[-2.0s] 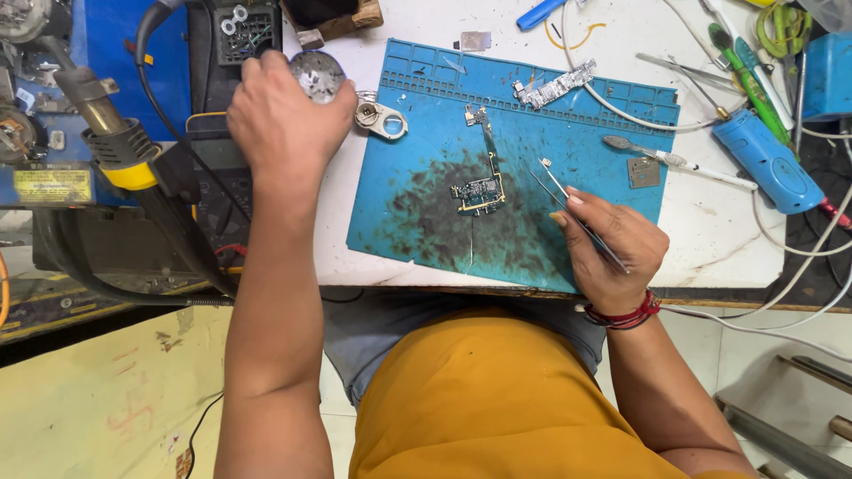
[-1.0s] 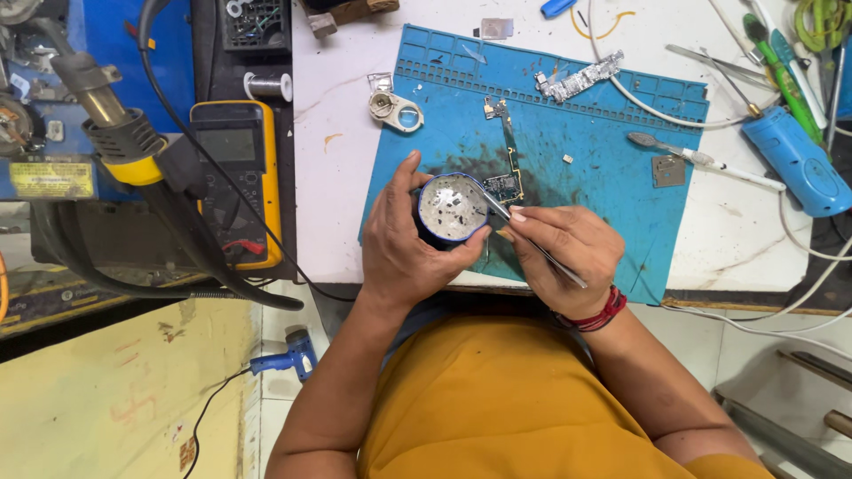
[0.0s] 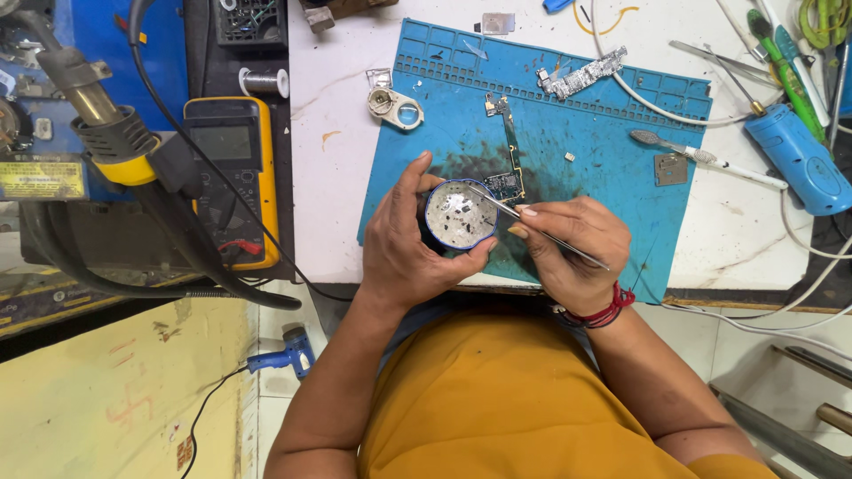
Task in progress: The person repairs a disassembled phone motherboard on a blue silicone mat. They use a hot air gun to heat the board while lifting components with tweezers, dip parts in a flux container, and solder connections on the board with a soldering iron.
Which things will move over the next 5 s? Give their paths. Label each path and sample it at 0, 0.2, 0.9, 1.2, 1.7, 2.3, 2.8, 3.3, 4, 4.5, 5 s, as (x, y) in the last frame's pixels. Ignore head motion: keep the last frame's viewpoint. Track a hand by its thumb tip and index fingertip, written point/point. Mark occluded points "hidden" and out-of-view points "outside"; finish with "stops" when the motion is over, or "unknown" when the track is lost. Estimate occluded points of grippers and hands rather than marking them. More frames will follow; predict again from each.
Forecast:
round blue flux tin: (459, 217) (458, 215) (360, 103) stops
metal tweezers: (539, 229) (545, 231) (585, 241) (569, 243) (562, 242) (563, 243) (567, 243) (572, 244) (577, 245) (594, 255) (497, 239)
black and yellow hot air gun: (129, 165) (129, 165) (129, 165) (129, 165) (129, 165) (129, 165) (129, 165) (129, 165) (128, 164) (51, 157) (530, 233)
left hand: (489, 242)/(425, 152) (486, 236)/(421, 152) (470, 209)/(455, 156) (485, 220)/(479, 164) (484, 217)/(479, 162) (485, 217)/(479, 164) (484, 215)/(480, 165) (484, 214)/(480, 166) (228, 253)/(185, 246) (193, 269)/(168, 256) (443, 344)/(428, 317)
right hand: (513, 228)/(526, 212) (519, 228)/(533, 213) (560, 235)/(572, 227) (544, 237)/(554, 228) (539, 239)/(549, 228) (539, 240)/(549, 229) (541, 235)/(552, 226) (547, 234)/(558, 229) (553, 244)/(569, 230) (577, 265)/(574, 253) (484, 268)/(480, 261)

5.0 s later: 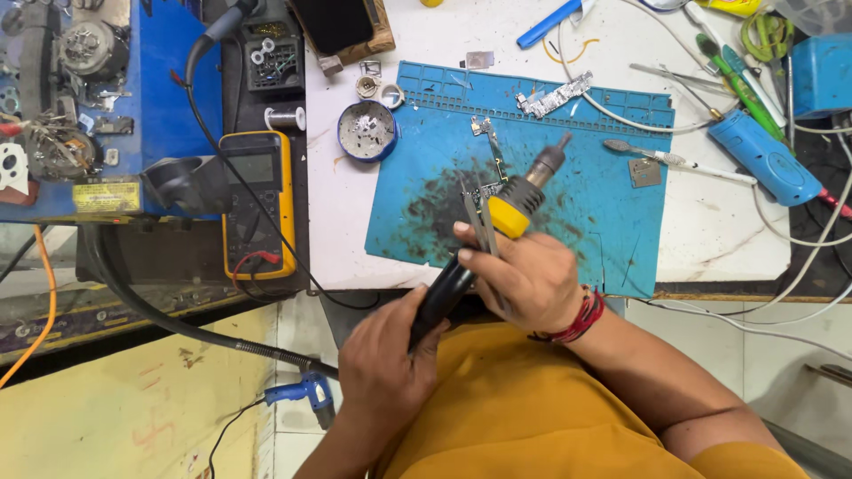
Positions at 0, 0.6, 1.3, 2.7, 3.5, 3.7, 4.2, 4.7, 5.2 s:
metal tweezers: (485, 233) (501, 271) (553, 238) (541, 250) (548, 248) (549, 249) (553, 249) (549, 250) (543, 251)
black and yellow hot air gun: (506, 217) (444, 215) (448, 144) (450, 152) stops
left hand: (441, 331)/(426, 303) (399, 307)/(380, 242) (429, 36)/(431, 65) (446, 59)/(445, 84) (438, 56)/(442, 83) (436, 56)/(440, 86) (438, 56)/(444, 84) (436, 53)/(440, 83) (443, 57)/(444, 84)
right hand: (476, 261)/(469, 250) (482, 284)/(481, 283) (541, 247)/(547, 215) (519, 246)/(524, 231) (526, 240)/(531, 229) (528, 239)/(533, 228) (531, 238)/(535, 230) (528, 241)/(532, 232) (520, 246)/(525, 233)

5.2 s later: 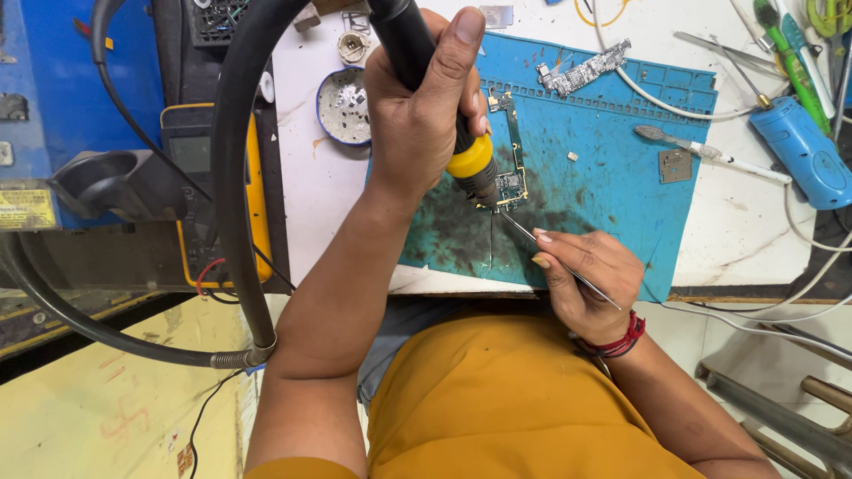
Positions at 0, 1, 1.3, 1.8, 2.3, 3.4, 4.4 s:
metal tweezers: (562, 261) (559, 261) (557, 262) (557, 258) (566, 253) (559, 252) (578, 237)
L-shaped phone motherboard: (509, 185) (509, 185) (509, 185) (506, 183) (504, 182) (504, 180) (486, 183)
right hand: (534, 253)/(542, 240) (531, 254)/(540, 239) (531, 254)/(538, 239) (532, 256)/(545, 237) (541, 239)/(549, 229) (535, 239)/(543, 230) (562, 231)/(566, 213)

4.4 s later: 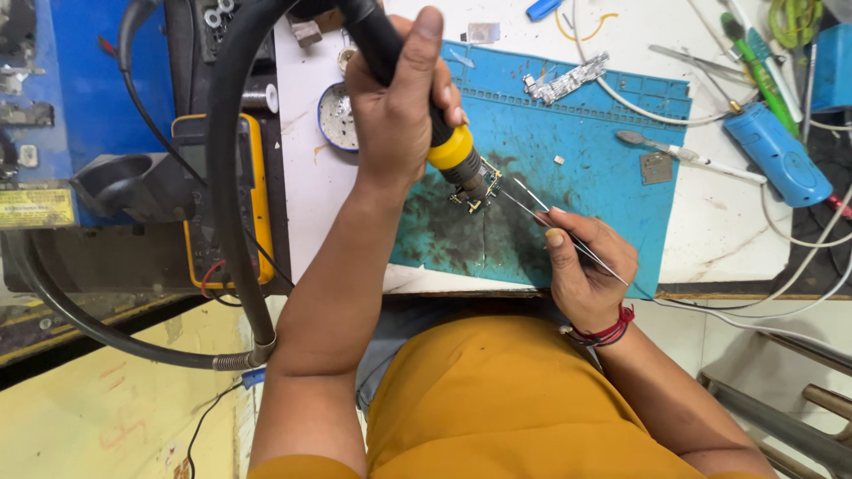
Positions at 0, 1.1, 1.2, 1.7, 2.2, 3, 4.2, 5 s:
metal tweezers: (566, 234) (563, 237) (563, 237) (552, 232) (550, 232) (545, 242) (552, 236) (549, 243)
black and yellow hot air gun: (450, 148) (95, 180) (88, 168) (118, 188) stops
left hand: (426, 20)/(424, 53) (56, 303)/(65, 214) (64, 287)/(66, 207) (277, 258)/(290, 235) (478, 216)/(461, 158) (474, 218)/(465, 163) (469, 218)/(472, 167) (468, 219)/(471, 168)
right hand: (551, 229)/(554, 212) (553, 234)/(551, 217) (550, 233)/(549, 217) (534, 225)/(536, 211) (530, 228)/(533, 214) (529, 229)/(533, 222) (532, 224)/(538, 216) (526, 232)/(532, 224)

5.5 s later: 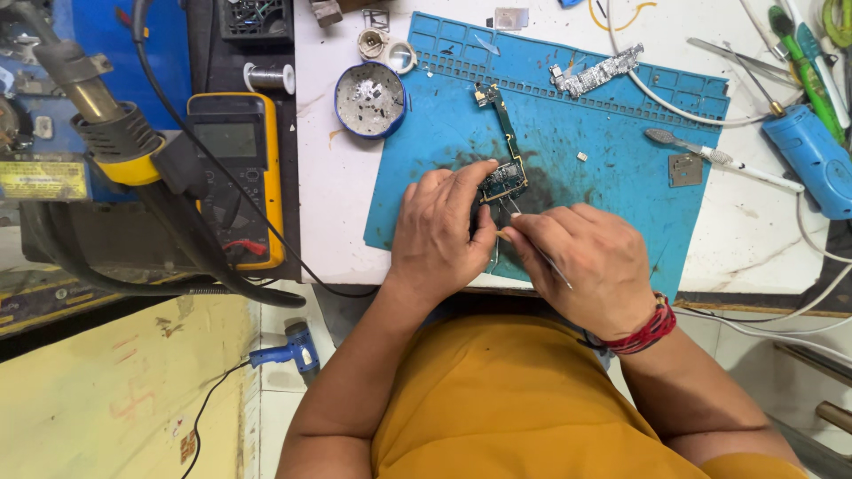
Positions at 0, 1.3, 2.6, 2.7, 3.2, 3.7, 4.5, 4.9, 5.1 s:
metal tweezers: (539, 245) (374, 293) (431, 191) (433, 191) (443, 192) (440, 192) (434, 180) stops
dark soldering iron: hidden outside (597, 237) (585, 235) (578, 261) (574, 263) (566, 265) (562, 269) (560, 272)
left hand: (484, 213)/(491, 161) (407, 276)/(399, 265) (471, 196)/(467, 189) (473, 195)/(468, 188) (478, 197)/(472, 188) (477, 195)/(470, 186) (474, 185)/(467, 178) stops
right hand: (510, 235)/(520, 227) (452, 249)/(438, 194) (572, 233)/(590, 214) (559, 229)/(576, 215) (549, 237)/(554, 236) (548, 240)/(554, 239) (544, 243)/(551, 247) (544, 243)/(557, 256) (541, 246)/(555, 257)

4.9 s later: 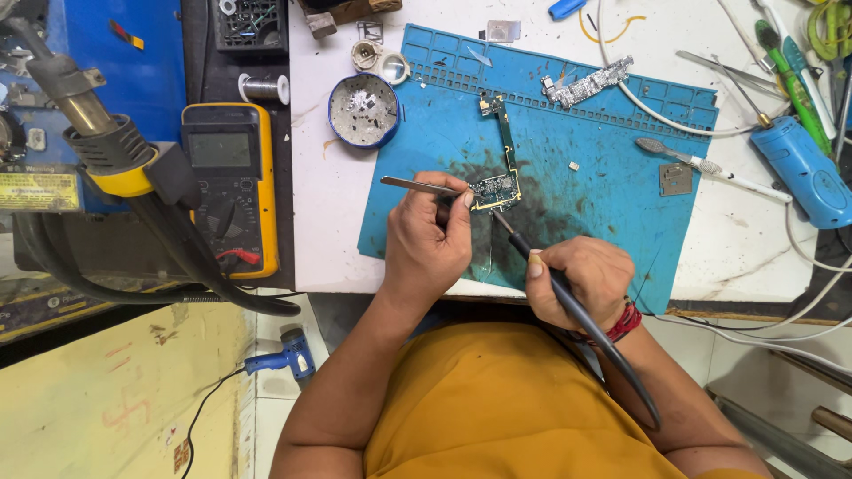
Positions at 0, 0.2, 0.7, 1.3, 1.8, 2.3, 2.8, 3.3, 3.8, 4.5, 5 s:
dark soldering iron: (554, 279) (552, 282) (589, 256) (644, 221) (581, 251) (552, 279) (548, 285) stops
right hand: (536, 252)/(549, 265) (534, 255)/(548, 267) (565, 234)/(577, 218) (687, 216)/(631, 215) (560, 242)/(565, 225) (525, 253)/(534, 245) (521, 257)/(529, 249) stops

